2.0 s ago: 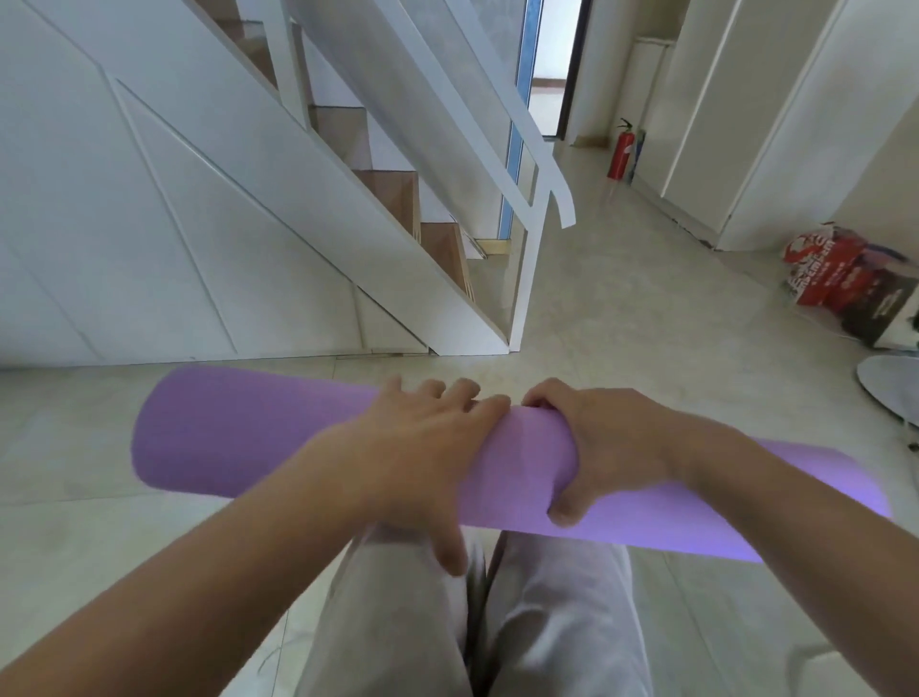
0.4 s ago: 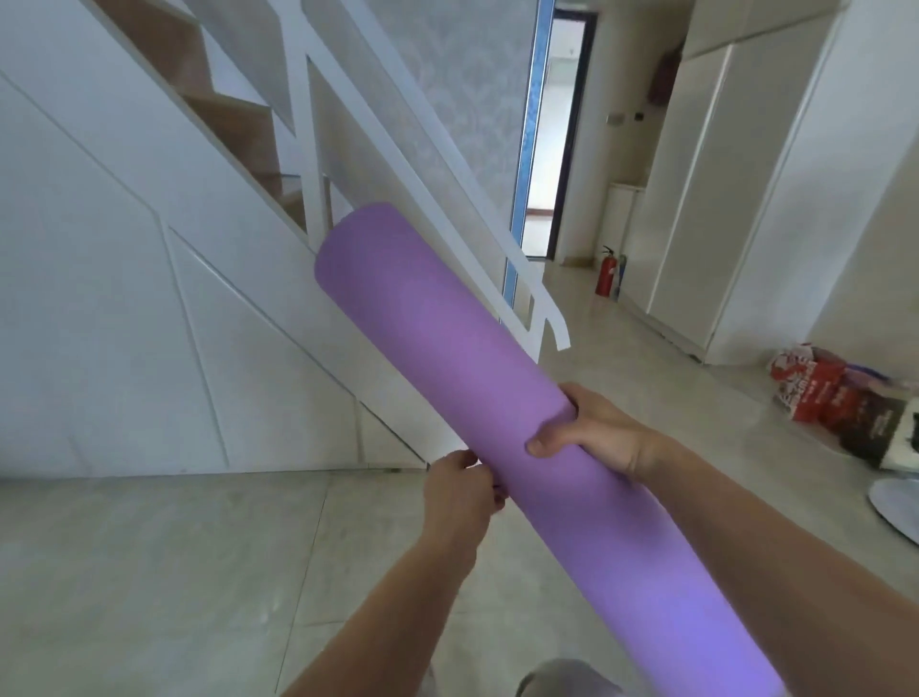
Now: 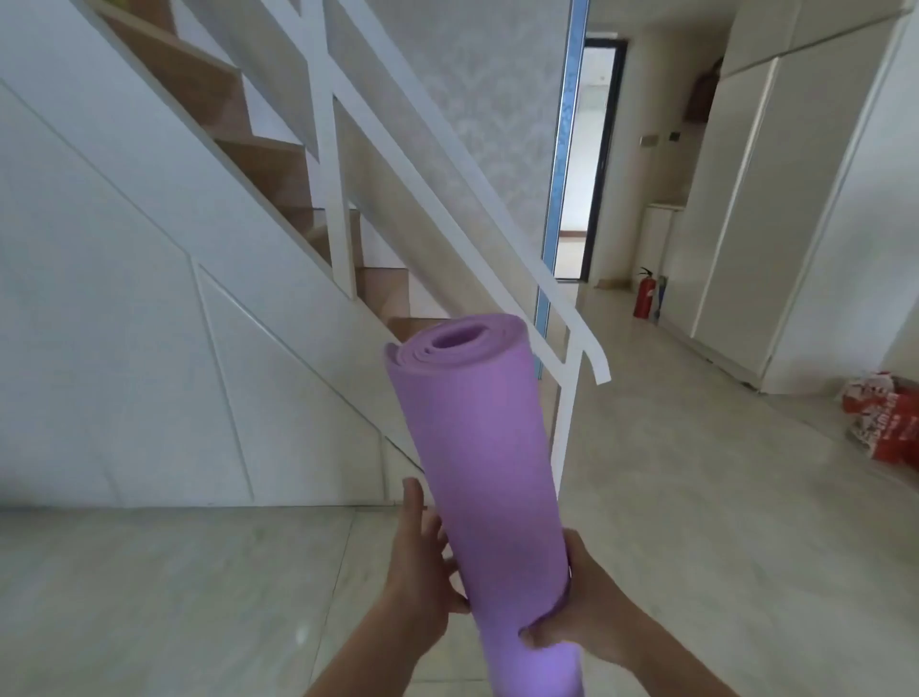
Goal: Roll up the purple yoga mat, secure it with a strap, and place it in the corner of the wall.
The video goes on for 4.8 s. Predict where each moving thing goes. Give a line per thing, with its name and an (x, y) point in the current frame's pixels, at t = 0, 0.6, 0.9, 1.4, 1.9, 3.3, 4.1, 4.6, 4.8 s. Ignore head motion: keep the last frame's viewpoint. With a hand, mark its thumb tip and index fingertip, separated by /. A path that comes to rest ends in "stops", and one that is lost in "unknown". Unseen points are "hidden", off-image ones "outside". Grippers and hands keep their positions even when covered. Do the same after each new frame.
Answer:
purple yoga mat: (495, 510) (501, 622) (504, 616) (512, 634) (505, 644) outside outside outside outside
left hand: (412, 479)/(474, 502) (490, 509)/(501, 519) (496, 506)/(511, 514) (511, 516)/(530, 527) (500, 533)/(523, 537) outside outside outside outside
right hand: (528, 654)/(532, 541) outside/(515, 662) outside/(512, 645) (499, 476)/(512, 457) (472, 542)/(508, 463) outside outside unknown

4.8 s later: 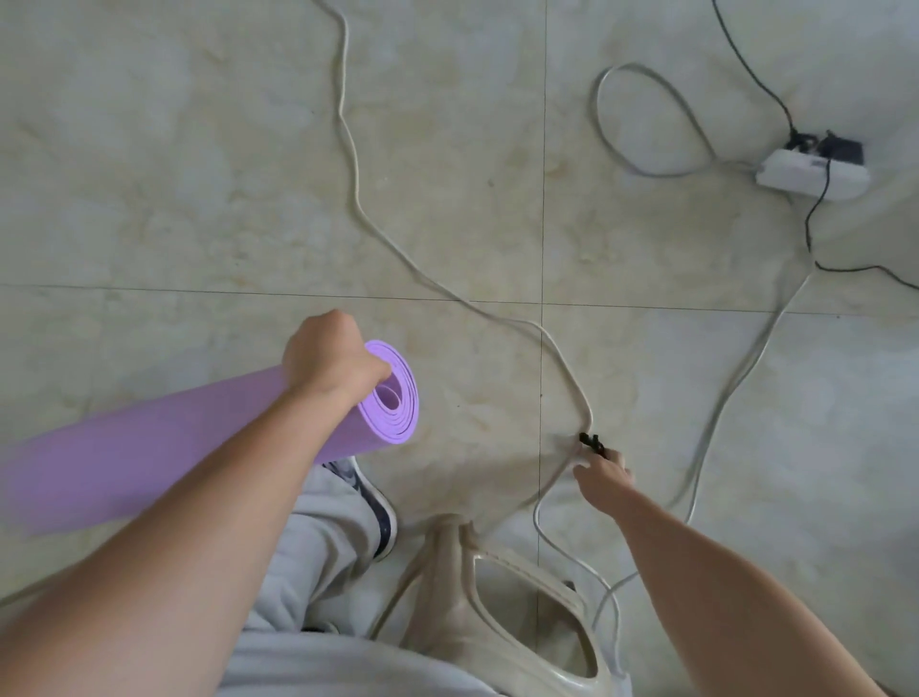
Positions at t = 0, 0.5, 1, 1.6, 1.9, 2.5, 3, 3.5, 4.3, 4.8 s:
purple yoga mat: (194, 435) (142, 436) outside outside outside outside outside outside outside outside
black elastic strap: (593, 446) (542, 392) hidden hidden hidden hidden hidden hidden hidden hidden
left hand: (372, 371)/(353, 368) (329, 343)/(302, 343) outside unknown
right hand: (582, 469)/(575, 449) (540, 405)/(545, 390) outside unknown

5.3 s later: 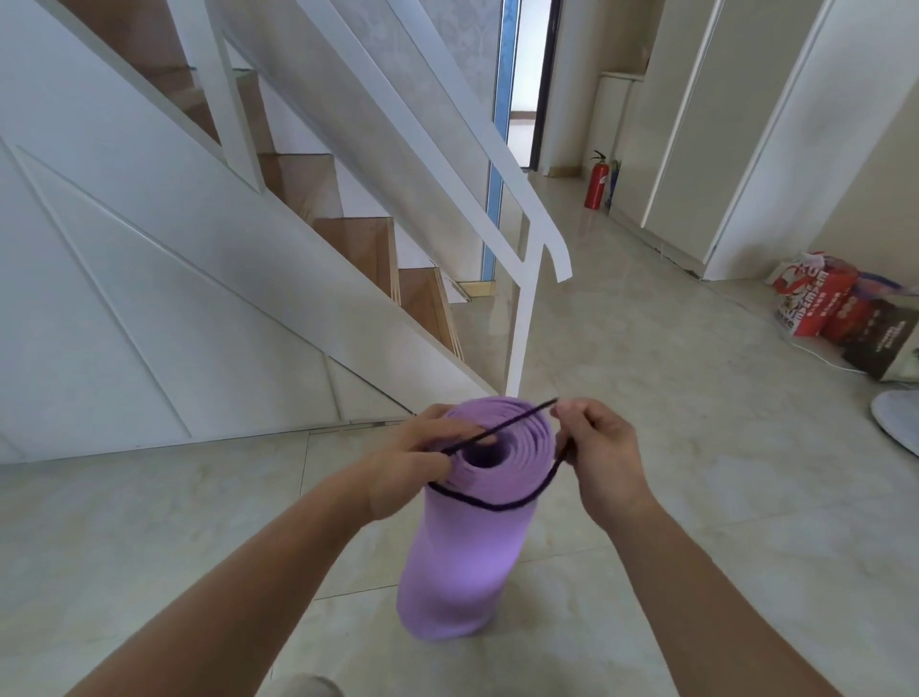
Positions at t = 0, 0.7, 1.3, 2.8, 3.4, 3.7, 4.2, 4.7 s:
purple yoga mat: (471, 529) (462, 488) stops
black elastic strap: (497, 481) (472, 450) (458, 433) (465, 458) (461, 464) (462, 467) (473, 528) (475, 531)
left hand: (449, 477)/(506, 438) (407, 444)/(405, 417) (383, 411)/(415, 387) (407, 464)/(442, 445) (417, 459)/(439, 429) (411, 464)/(441, 428) (424, 502)/(424, 499) (434, 497)/(439, 502)
right hand: (556, 405)/(547, 420) (519, 431)/(507, 423) (522, 431)/(518, 415) (500, 397)/(508, 437) (506, 464)/(515, 455) (512, 434)/(512, 437) (520, 509)/(528, 515) (514, 490)/(513, 502)

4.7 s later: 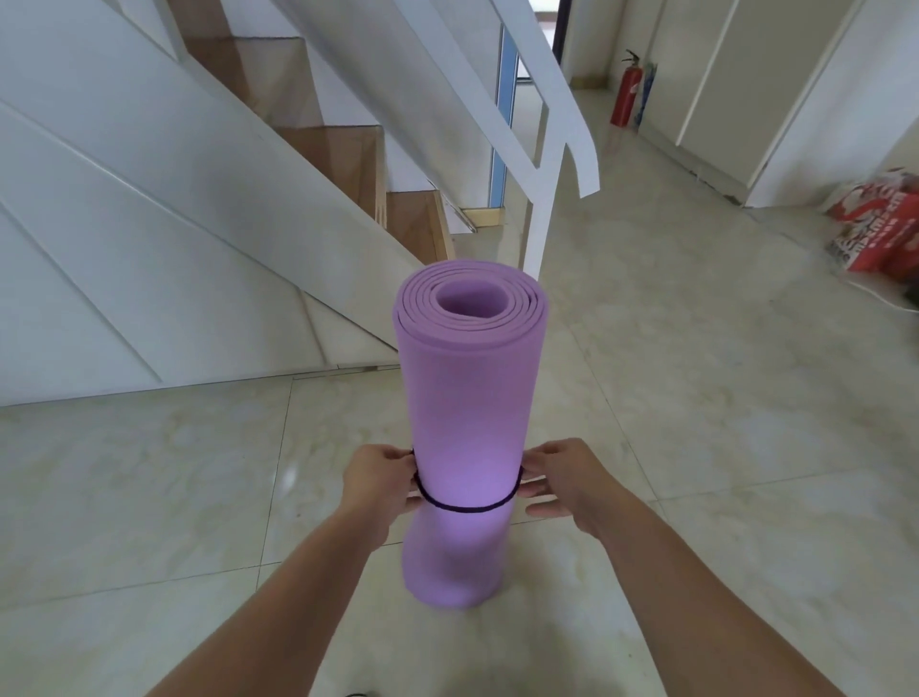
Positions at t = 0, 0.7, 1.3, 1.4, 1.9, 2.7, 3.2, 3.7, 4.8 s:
purple yoga mat: (465, 438) (472, 452) (458, 477) (469, 493) (455, 502) (448, 495) (475, 487) (474, 463) (361, 307)
black elastic strap: (467, 507) (465, 547) stops
left hand: (416, 464)/(422, 470) (424, 462)/(444, 411) (397, 266)/(435, 295) (410, 309)/(441, 314) (389, 344)/(391, 372) (430, 293)/(425, 319) (408, 426)/(455, 437) (420, 487)/(414, 499) (343, 206)/(347, 224)
right hand: (517, 459)/(515, 473) (513, 507)/(498, 430) (436, 230)/(443, 204) (394, 292)/(408, 253) (418, 337)/(413, 274) (468, 268)/(444, 232) (556, 357)/(498, 375) (521, 485)/(526, 482) (376, 228)/(393, 235)

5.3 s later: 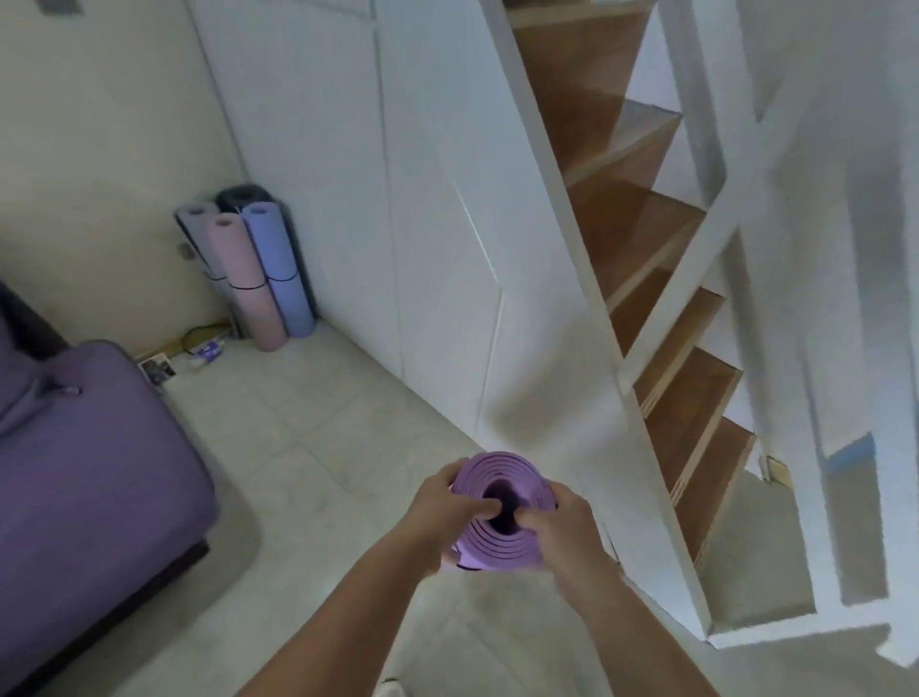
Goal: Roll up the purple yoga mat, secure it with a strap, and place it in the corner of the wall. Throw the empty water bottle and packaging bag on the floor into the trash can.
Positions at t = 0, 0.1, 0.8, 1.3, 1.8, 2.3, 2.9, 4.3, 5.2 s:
purple yoga mat: (500, 514) (459, 472) (313, 312) (295, 272) (300, 269) (309, 268) (317, 260) (314, 268) (314, 268)
left hand: (500, 508)/(488, 461) (443, 459)/(437, 414) (274, 270)/(267, 262) (261, 220)/(254, 220) (267, 217)/(261, 220) (271, 217)/(272, 236) (283, 218)/(281, 223) (161, 301)/(163, 298) (208, 343)/(198, 344)
right hand: (517, 522)/(513, 491) (467, 469)/(463, 442) (292, 268)/(284, 247) (274, 222)/(266, 211) (277, 222)/(279, 218) (288, 226)/(287, 223) (289, 227)/(294, 217) (186, 295)/(187, 300) (217, 332)/(221, 332)

